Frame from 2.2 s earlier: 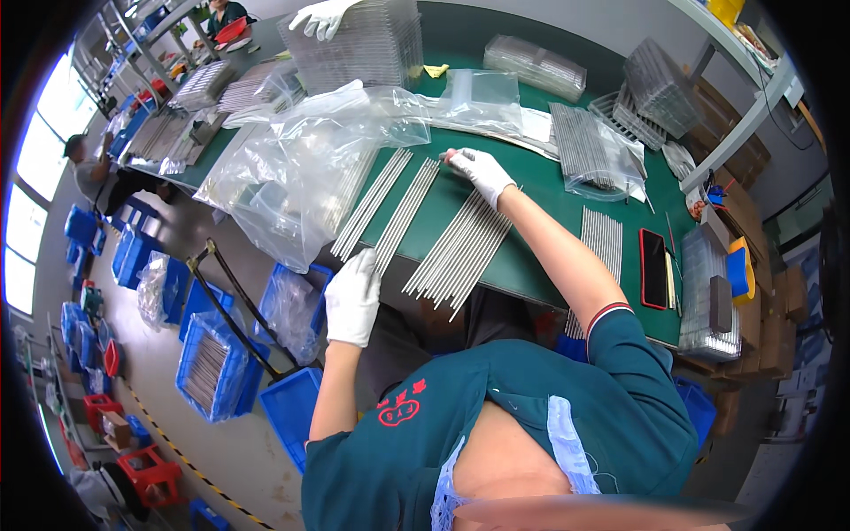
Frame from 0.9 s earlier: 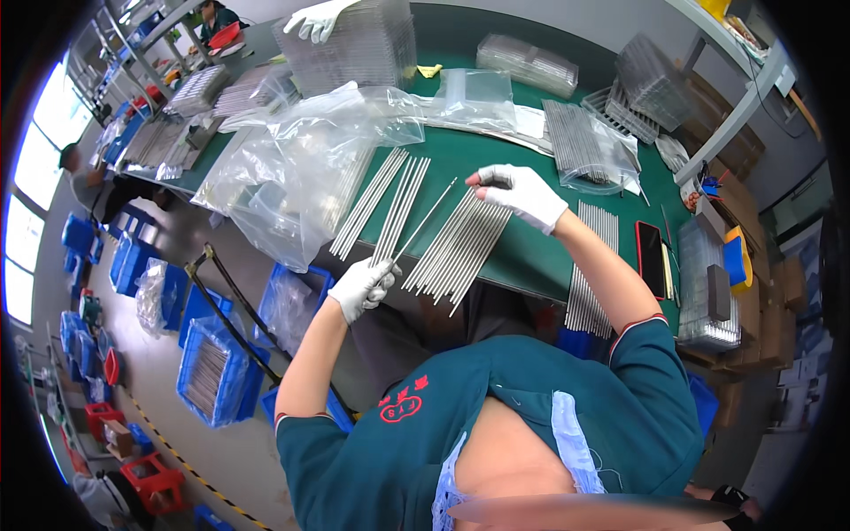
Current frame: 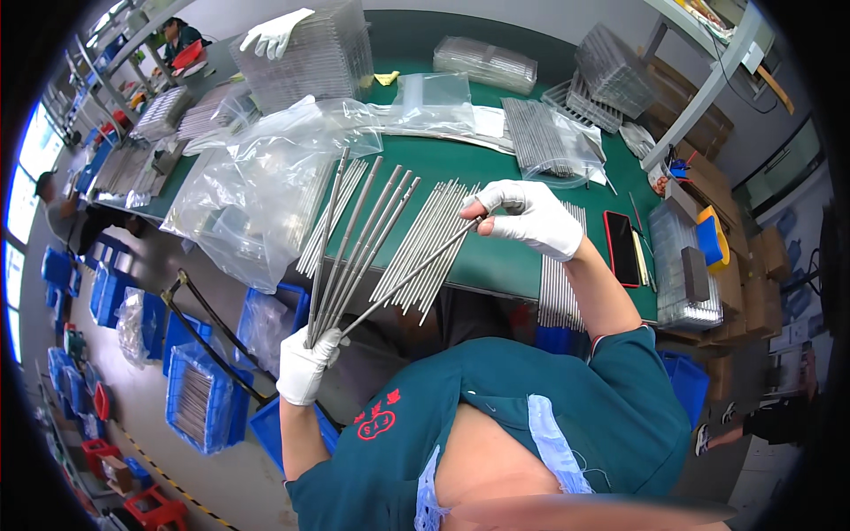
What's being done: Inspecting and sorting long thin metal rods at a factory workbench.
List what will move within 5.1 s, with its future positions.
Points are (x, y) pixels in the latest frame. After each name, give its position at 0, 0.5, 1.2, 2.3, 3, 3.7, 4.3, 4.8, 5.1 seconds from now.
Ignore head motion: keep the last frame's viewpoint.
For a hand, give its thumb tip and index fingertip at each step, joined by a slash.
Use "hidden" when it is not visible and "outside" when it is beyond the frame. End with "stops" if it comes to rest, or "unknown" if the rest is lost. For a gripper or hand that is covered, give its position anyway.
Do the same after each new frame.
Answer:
small bunch of metal rods: (359, 252) (369, 253) (396, 262) (398, 271) (415, 283) (435, 295) (448, 299) (451, 308) (431, 290)
small metal ring gauge: (481, 218) (484, 223) (480, 212) (482, 222) (484, 218) (481, 201) (476, 190) (474, 215) hidden
left hand: (338, 328)/(341, 337) (344, 324)/(349, 331) (343, 328)/(338, 327) (352, 327)/(352, 331) (363, 336)/(363, 343) (376, 340)/(375, 353) (387, 346)/(389, 361) (392, 350)/(395, 368) (382, 325)/(388, 344)
right hand: (482, 234)/(469, 214) (481, 240)/(468, 225) (480, 226)/(467, 208) (482, 232)/(472, 220) (483, 233)/(472, 213) (480, 220)/(470, 201) (480, 197)/(467, 184) (478, 228)/(467, 212) (544, 115)/(523, 112)

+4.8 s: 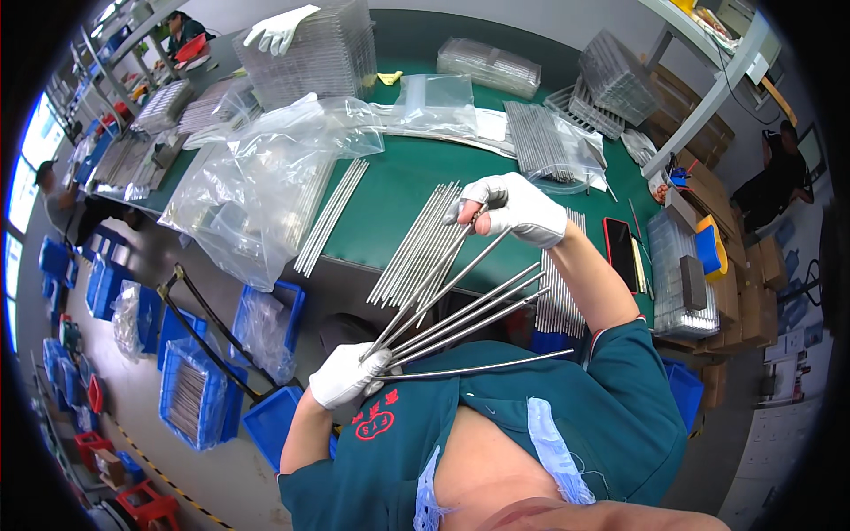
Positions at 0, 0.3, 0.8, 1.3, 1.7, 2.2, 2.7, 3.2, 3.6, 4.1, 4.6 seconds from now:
small bunch of metal rods: (449, 312) (428, 293) (384, 215) hidden hidden hidden hidden hidden hidden hidden hidden
small bunch of metal rods: (331, 216) (331, 216) (331, 216) (331, 216) (328, 217) (328, 219) (309, 242) (332, 214) (353, 211) (348, 210) (349, 184)
left hand: (389, 352)/(391, 370) (379, 327)/(385, 346) (381, 253)/(361, 240) (317, 265)/(329, 280) (311, 258)/(310, 265) (288, 283)/(293, 288) (362, 138)/(350, 138) (367, 201)/(342, 184) (350, 236)/(331, 218) (316, 249)/(313, 234) (339, 242)/(351, 240)
right hand: (478, 233)/(467, 216) (547, 121)/(526, 117) (392, 220)/(396, 214) (386, 240)/(394, 233) (386, 239)/(394, 233) unknown

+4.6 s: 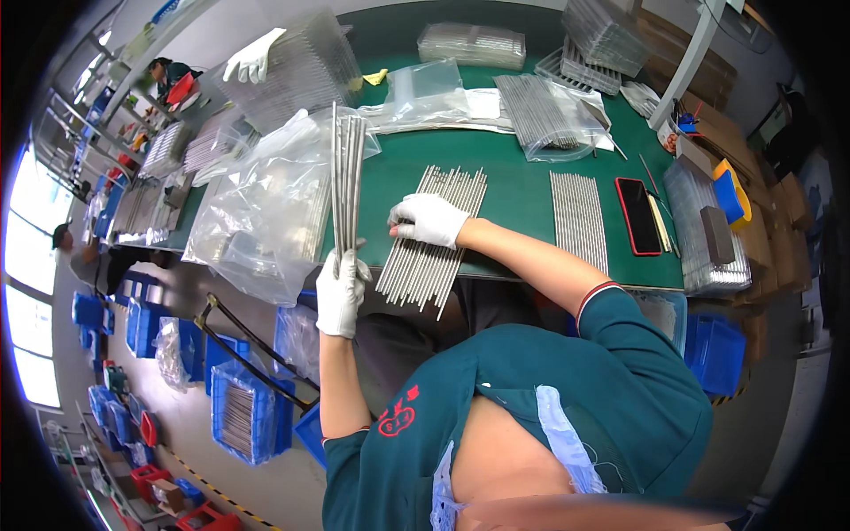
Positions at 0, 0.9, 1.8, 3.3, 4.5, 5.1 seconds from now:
small bunch of metal rods: (347, 192) (422, 265) (386, 262) (381, 275) (404, 277) (416, 287)
small metal ring gauge: hidden hidden (473, 211) (485, 235) (486, 243) (498, 258)
left hand: (350, 249)/(362, 245) (441, 323)/(452, 314) (365, 324)/(361, 320) (361, 331)/(361, 323) (379, 334)/(383, 335) (389, 340)/(395, 340)
right hand: (394, 234)/(399, 227) (417, 253)/(406, 261) (475, 222)/(459, 207) (487, 250)/(476, 234) (488, 250)/(477, 236) (502, 263)/(491, 247)

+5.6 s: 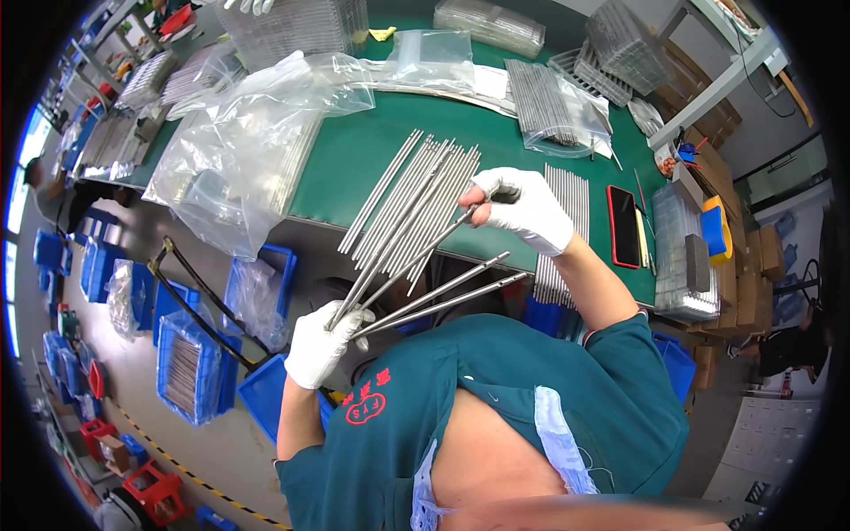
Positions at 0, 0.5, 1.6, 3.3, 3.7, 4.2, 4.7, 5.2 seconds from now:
small bunch of metal rods: (409, 265) (420, 275) (427, 288) (435, 302) (436, 300) (358, 173) (352, 196) (370, 202)
small metal ring gauge: (474, 207) (473, 188) (486, 191) (500, 213) (490, 221) hidden hidden hidden
left hand: (361, 311)/(366, 312) (368, 317)/(377, 321) (366, 317)/(377, 325) (374, 328)/(380, 343) (378, 325)/(386, 340) (340, 217)/(339, 214) (358, 208)/(345, 181) (364, 222)/(373, 195)
right hand: (471, 223)/(465, 206) (473, 192)/(465, 180) (488, 201)/(486, 187) (501, 230)/(494, 209) (489, 234)/(481, 217) (503, 150)/(494, 147) (368, 204)/(372, 191) (377, 180)/(384, 173)

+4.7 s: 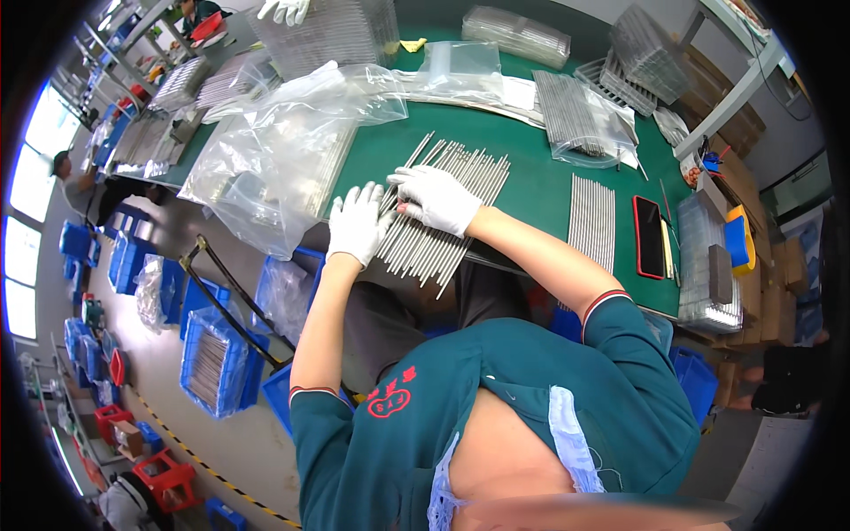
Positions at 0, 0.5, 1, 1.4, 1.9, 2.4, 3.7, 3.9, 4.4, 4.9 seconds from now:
small bunch of metal rods: (385, 202) (403, 207) (393, 182) (404, 182) hidden hidden hidden hidden hidden hidden
left hand: (391, 214)/(378, 187) (396, 227)/(406, 201) (395, 197)/(379, 162) (409, 203)/(391, 176) (403, 204)/(397, 184) (377, 248)/(376, 226) (359, 241)/(353, 213) stops
right hand: (401, 209)/(405, 198) (410, 187)/(416, 180) (451, 214)/(454, 205) (463, 211)/(458, 195) (467, 199)/(467, 191) (500, 141)/(502, 138) (603, 324)/(610, 287) (603, 324)/(607, 285) (593, 319)/(598, 280) (586, 314)/(593, 276)

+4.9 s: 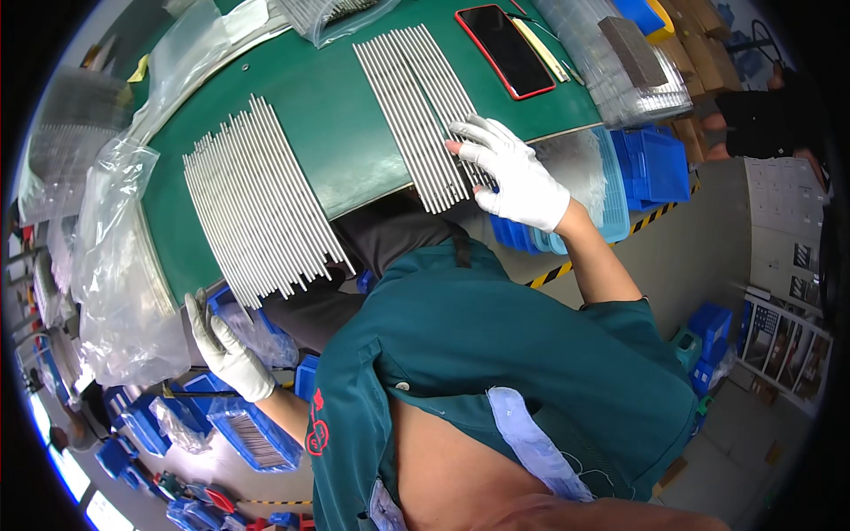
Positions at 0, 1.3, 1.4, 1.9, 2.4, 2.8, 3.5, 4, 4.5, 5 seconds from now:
right hand: (478, 190)/(455, 145) (445, 203)/(415, 157) (445, 203)/(415, 159) (438, 207)/(396, 164) (366, 256)/(311, 215) (350, 243)/(295, 212) (335, 255)/(276, 232) (316, 250)/(266, 229) (312, 256)/(259, 236) (300, 274)/(249, 249)

